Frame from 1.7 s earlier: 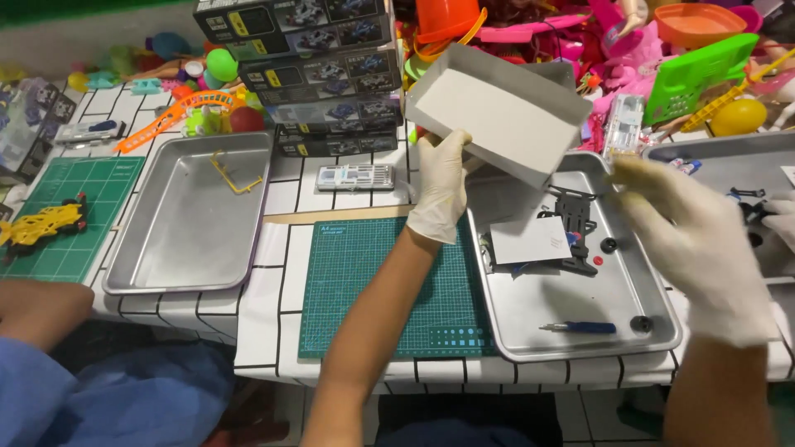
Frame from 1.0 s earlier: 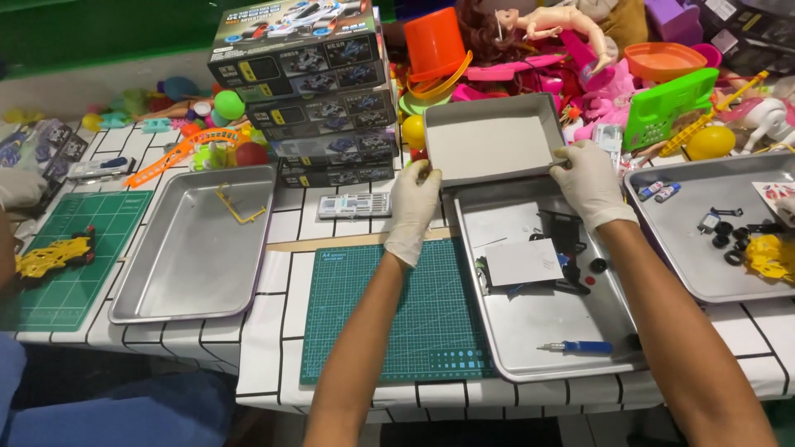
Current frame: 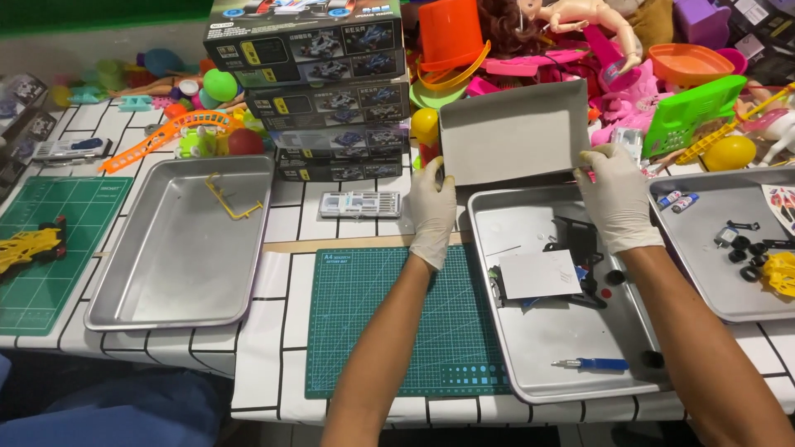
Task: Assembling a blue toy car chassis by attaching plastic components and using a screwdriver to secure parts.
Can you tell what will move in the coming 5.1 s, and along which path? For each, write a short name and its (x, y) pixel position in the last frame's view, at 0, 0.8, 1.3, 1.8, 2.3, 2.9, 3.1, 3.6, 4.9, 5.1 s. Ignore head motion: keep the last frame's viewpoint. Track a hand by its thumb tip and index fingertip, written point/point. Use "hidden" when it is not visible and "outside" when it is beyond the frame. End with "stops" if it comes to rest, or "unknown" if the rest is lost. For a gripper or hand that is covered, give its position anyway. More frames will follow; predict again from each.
colorful sticker sheet: (539, 274) (539, 274) (546, 253) (525, 188) (515, 150) stops
blue toy car body: hidden hidden (540, 280) (540, 280) (540, 280) (542, 263) (542, 264) (537, 241) (534, 239) (527, 239)
left hand: (450, 175)/(440, 156) (447, 179)/(432, 159) (463, 179)/(464, 167) (486, 209)/(497, 186) (486, 216)/(494, 203) (521, 249)/(524, 233) (524, 264)/(531, 243) (498, 241)/(500, 226) (500, 249)/(503, 236) (497, 249)/(497, 230)
right hand: (582, 168)/(584, 153) (575, 208)/(578, 184) (567, 254)/(566, 242) (553, 201)/(547, 181) (560, 244)/(553, 226) (569, 268)/(568, 251) (563, 260)/(562, 244) (580, 251)/(578, 199) (608, 240)/(605, 206) (580, 280)/(585, 225)

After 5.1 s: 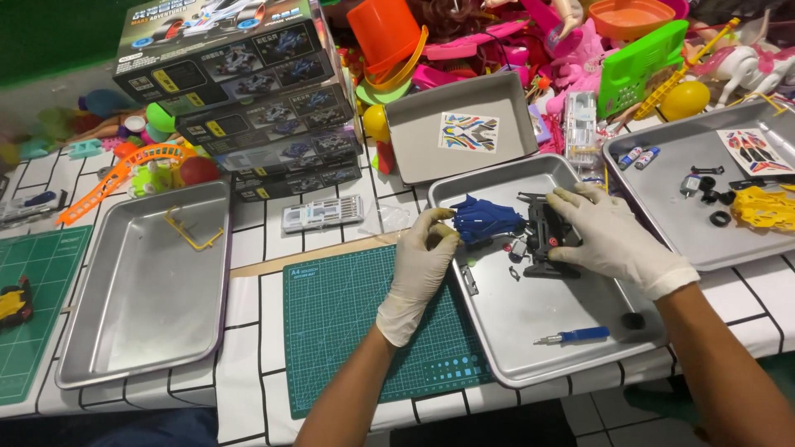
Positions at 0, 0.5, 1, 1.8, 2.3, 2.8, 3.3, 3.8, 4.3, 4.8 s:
black toy car chassis: (547, 236) (550, 235) (554, 241) (522, 252) (515, 258) (513, 266) (516, 269) (515, 276) (528, 292) (465, 244)
left hand: (458, 236)/(456, 217) (452, 230)/(453, 211) (459, 239)/(462, 218) (464, 240)/(467, 223) (466, 239)/(470, 225) (473, 247)/(473, 227) (493, 269)/(487, 241) (496, 262)/(490, 244) (533, 311)/(521, 248) (456, 230)/(453, 210)
right hand: (551, 253)/(549, 197) (545, 254)/(541, 189) (575, 220)/(557, 184) (534, 212)/(513, 212) (524, 219)/(509, 215) (535, 216)/(528, 210) (532, 233)/(520, 227) (535, 237)/(519, 228) (529, 251)/(526, 237) (534, 214)/(521, 202)

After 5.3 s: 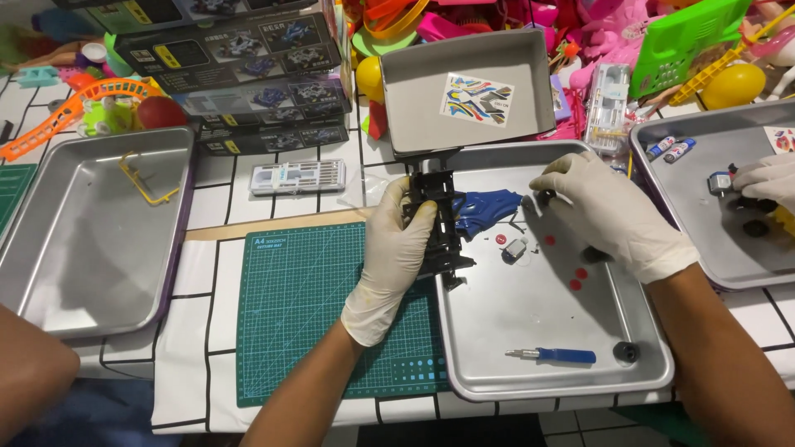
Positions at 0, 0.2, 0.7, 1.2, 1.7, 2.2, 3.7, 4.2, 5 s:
black toy car chassis: (437, 221) (436, 221) (442, 222) (449, 229) (460, 232) (469, 237) (482, 274) (485, 267) (500, 252)
left hand: (431, 203)/(427, 181) (436, 204)/(428, 182) (435, 208)/(432, 179) (446, 214)/(441, 181) (451, 218)/(445, 176) (460, 228)/(446, 200) (493, 248)/(497, 249) (490, 244)/(494, 242) (487, 252)/(488, 193)
right hand: (549, 205)/(532, 190) (533, 215)/(527, 215) (525, 231)/(517, 233) (536, 216)/(517, 199) (537, 207)/(521, 191) (533, 212)/(533, 200) (505, 271)/(492, 261) (514, 240)/(509, 226) (529, 215)/(532, 217)

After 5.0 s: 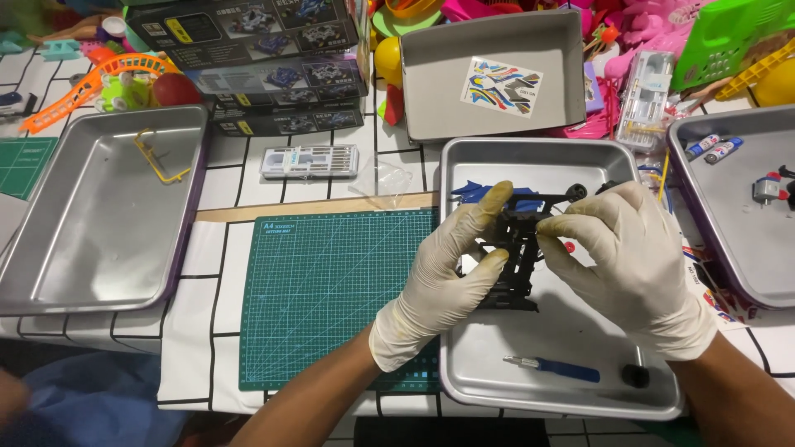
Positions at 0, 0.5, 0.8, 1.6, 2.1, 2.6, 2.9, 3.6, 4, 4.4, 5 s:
black toy car chassis: (514, 255) (514, 252) (508, 250) (507, 252) (513, 256) (510, 248) (509, 248) (506, 247) (503, 243) (461, 211) (445, 203)
left hand: (501, 253)/(506, 190) (503, 255)/(478, 172) (500, 253)/(478, 173) (503, 253)/(493, 188) (509, 256)/(501, 193) (495, 241)/(486, 190) (497, 244)/(491, 193) (491, 239)/(489, 193) (488, 237)/(484, 190) (447, 205)/(433, 162) (427, 197)/(416, 159)
right hand: (549, 216)/(553, 218) (542, 214)/(550, 219) (541, 222)/(540, 226) (538, 226)/(542, 221) (542, 221)/(551, 218) (536, 230)/(516, 215) (532, 230)/(515, 214) (553, 222)/(520, 211) (543, 227)/(524, 208) (559, 205)/(549, 197) (570, 227)/(563, 224)

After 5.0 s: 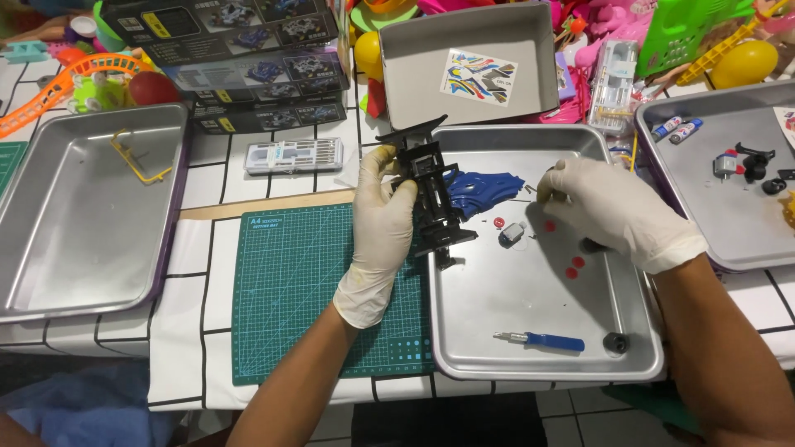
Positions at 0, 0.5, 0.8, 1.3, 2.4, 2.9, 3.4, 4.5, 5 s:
black toy car chassis: (430, 189) (443, 197) (460, 209) (475, 218) (479, 224) (481, 226) (490, 229) stops
small metal contact clip: hidden hidden (528, 187) (512, 199) (509, 218) (502, 206) hidden hidden hidden
left hand: (411, 183)/(400, 147) (418, 186)/(413, 145) (436, 194)/(427, 148) (450, 206)/(443, 157) (456, 211)/(453, 167) (458, 212)/(454, 168) (474, 224)/(464, 171) (487, 231)/(484, 205) (492, 240)/(492, 191)
right hand: (549, 207)/(542, 205) (542, 232)/(538, 234) (535, 191)/(536, 182) (516, 206)/(520, 194) (517, 222)/(518, 206) (514, 209)/(504, 200) (520, 203)/(518, 199) (514, 196)/(518, 198) (508, 200)/(509, 202)

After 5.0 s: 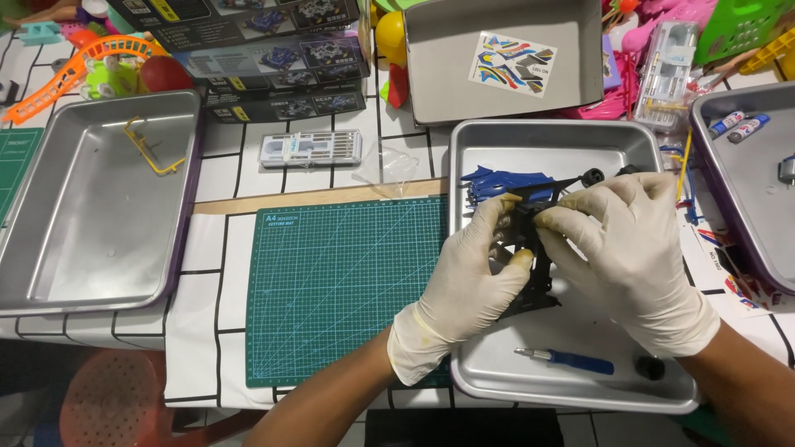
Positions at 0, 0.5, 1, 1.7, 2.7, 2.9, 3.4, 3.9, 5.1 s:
left hand: (525, 255)/(527, 200) (524, 249)/(522, 199) (524, 244)/(517, 195) (522, 243)/(511, 193) (520, 240)/(509, 189) (521, 242)/(504, 189) (520, 241)/(500, 189) (520, 240)/(500, 190) (522, 243)/(507, 191)
right hand: (544, 210)/(546, 214) (546, 216)/(548, 213) (543, 214)/(546, 218) (545, 206)/(552, 214) (548, 209)/(549, 215) (548, 213)/(545, 211) (587, 206)/(566, 206) (569, 218)/(532, 214) (538, 220)/(538, 214)

